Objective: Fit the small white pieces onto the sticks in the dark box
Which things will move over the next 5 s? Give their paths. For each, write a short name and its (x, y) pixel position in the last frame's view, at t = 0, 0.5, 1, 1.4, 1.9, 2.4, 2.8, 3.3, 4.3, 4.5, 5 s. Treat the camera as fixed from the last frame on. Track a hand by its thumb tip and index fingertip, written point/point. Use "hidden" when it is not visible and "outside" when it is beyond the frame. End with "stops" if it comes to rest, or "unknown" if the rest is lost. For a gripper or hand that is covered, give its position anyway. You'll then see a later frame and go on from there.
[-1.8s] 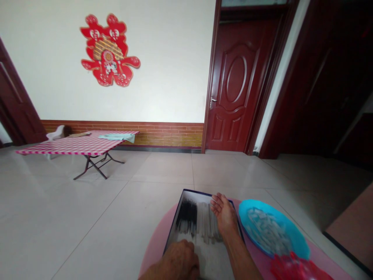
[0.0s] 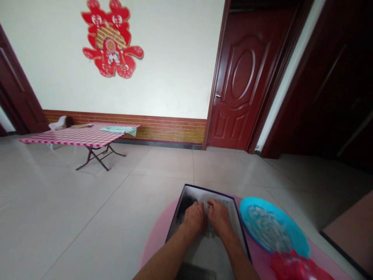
clear tube-shaped pen barrel: hidden hidden hidden hidden (204, 198) (191, 189) (191, 189) (190, 189) (204, 197) (204, 197) (206, 200)
thin dark pen refill: hidden hidden hidden hidden hidden hidden hidden (193, 217) (219, 196) (219, 196) (214, 199)
left hand: (204, 214)/(202, 207) (205, 214)/(201, 206) (206, 212)/(204, 208) (203, 213)/(203, 207) (202, 199)/(205, 193) (192, 187)/(193, 183) (192, 188)/(194, 183) (191, 188)/(193, 183) (205, 200)/(209, 197) (206, 200)/(209, 198) (209, 204)/(213, 197)
right hand: (209, 205)/(204, 203) (208, 205)/(204, 201) (210, 205)/(204, 202) (215, 198)/(212, 194) (210, 193)/(207, 195) (202, 218)/(194, 216) (203, 231)/(192, 235) (199, 231)/(192, 235) (238, 194)/(241, 196) (237, 193)/(240, 194) (221, 192)/(223, 192)

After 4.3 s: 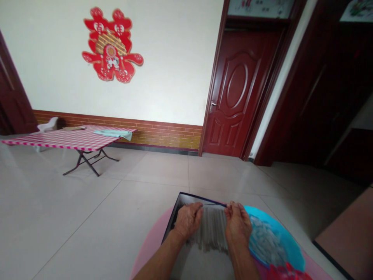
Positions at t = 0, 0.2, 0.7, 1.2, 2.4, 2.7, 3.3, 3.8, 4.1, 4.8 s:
right hand: (234, 203)/(237, 204) (233, 202)/(235, 203) (217, 200)/(219, 201) (211, 202)/(207, 202) (207, 203)/(202, 203) (210, 203)/(205, 203) (207, 203)/(202, 204) (209, 202)/(203, 202) (215, 193)/(211, 192) (262, 225)/(252, 221)

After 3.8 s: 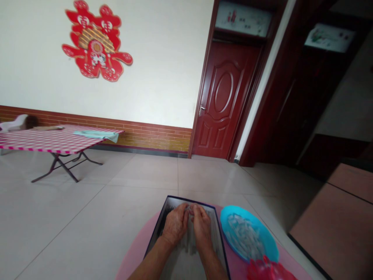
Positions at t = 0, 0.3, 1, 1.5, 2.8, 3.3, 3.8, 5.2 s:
clear tube-shaped pen barrel: (188, 208) (185, 207) (188, 207) (189, 207) (187, 208) (187, 209) (184, 205) (179, 200)
left hand: (187, 210)/(190, 206) (186, 209)/(189, 204) (187, 210)/(190, 206) (187, 211)/(191, 203) (187, 212)/(191, 205) (189, 209)/(191, 209) (185, 206)/(188, 201) (178, 203)/(180, 195)
right hand: (196, 203)/(191, 204) (203, 195)/(198, 194) (244, 223)/(236, 220) (246, 223)/(241, 222) outside (247, 264)/(243, 269) (192, 221)/(186, 220) (180, 241)/(171, 234)

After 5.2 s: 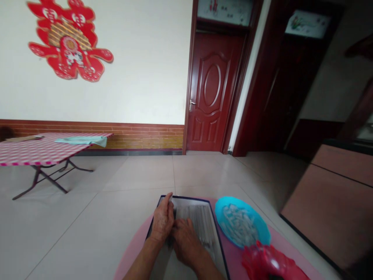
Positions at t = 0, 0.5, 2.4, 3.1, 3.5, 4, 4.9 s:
clear tube-shaped pen barrel: (170, 199) hidden (175, 201) (178, 203) (179, 205) stops
small black pen piece: hidden hidden hidden (186, 198) (181, 204) (182, 205) (182, 208)
left hand: (169, 203)/(171, 194) (170, 203)/(171, 196) (174, 206)/(178, 198) (178, 207)/(182, 200) (179, 209)/(184, 202) (179, 209)/(182, 211) (179, 209)/(182, 216)
right hand: (174, 240)/(165, 234) (172, 242)/(165, 232) (262, 264)/(260, 267) (186, 202)/(187, 200) (183, 204)/(181, 202) (183, 205)/(181, 201) (182, 204)/(181, 208)

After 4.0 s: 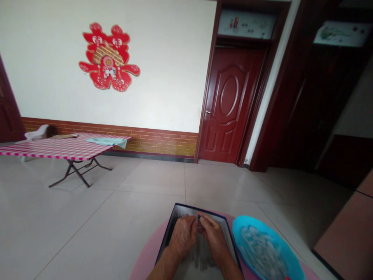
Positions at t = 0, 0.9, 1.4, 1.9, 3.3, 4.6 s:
clear tube-shaped pen barrel: (196, 219) (197, 220) (197, 220) (197, 219) (186, 222) (186, 224)
right hand: (201, 217)/(198, 213) (200, 216)/(198, 220) (201, 216)/(199, 215) (201, 217)/(199, 216) (206, 216)/(204, 224) (205, 217)/(204, 228)

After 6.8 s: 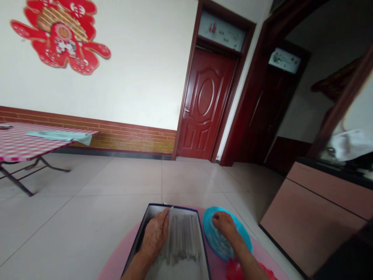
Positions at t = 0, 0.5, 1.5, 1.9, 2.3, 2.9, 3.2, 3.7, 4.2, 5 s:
clear tube-shaped pen barrel: (167, 208) (167, 215) (173, 214) (173, 215) (173, 215) (171, 218) (172, 219) (171, 218) (171, 219) hidden
left hand: (167, 216)/(171, 209) (167, 221)/(171, 215) (170, 220)/(176, 210) (171, 220)/(177, 210) (171, 221)/(177, 211) (170, 218)/(172, 229) (175, 217)/(176, 228) (174, 217)/(174, 231) (171, 219)/(176, 218) (170, 222)/(172, 215)
right hand: (214, 218)/(213, 222) (213, 219)/(215, 223) (177, 211)/(178, 207) (178, 211)/(179, 206) (177, 211)/(177, 207) (176, 210)/(174, 207) (176, 210)/(172, 215) (174, 211)/(169, 213) stops

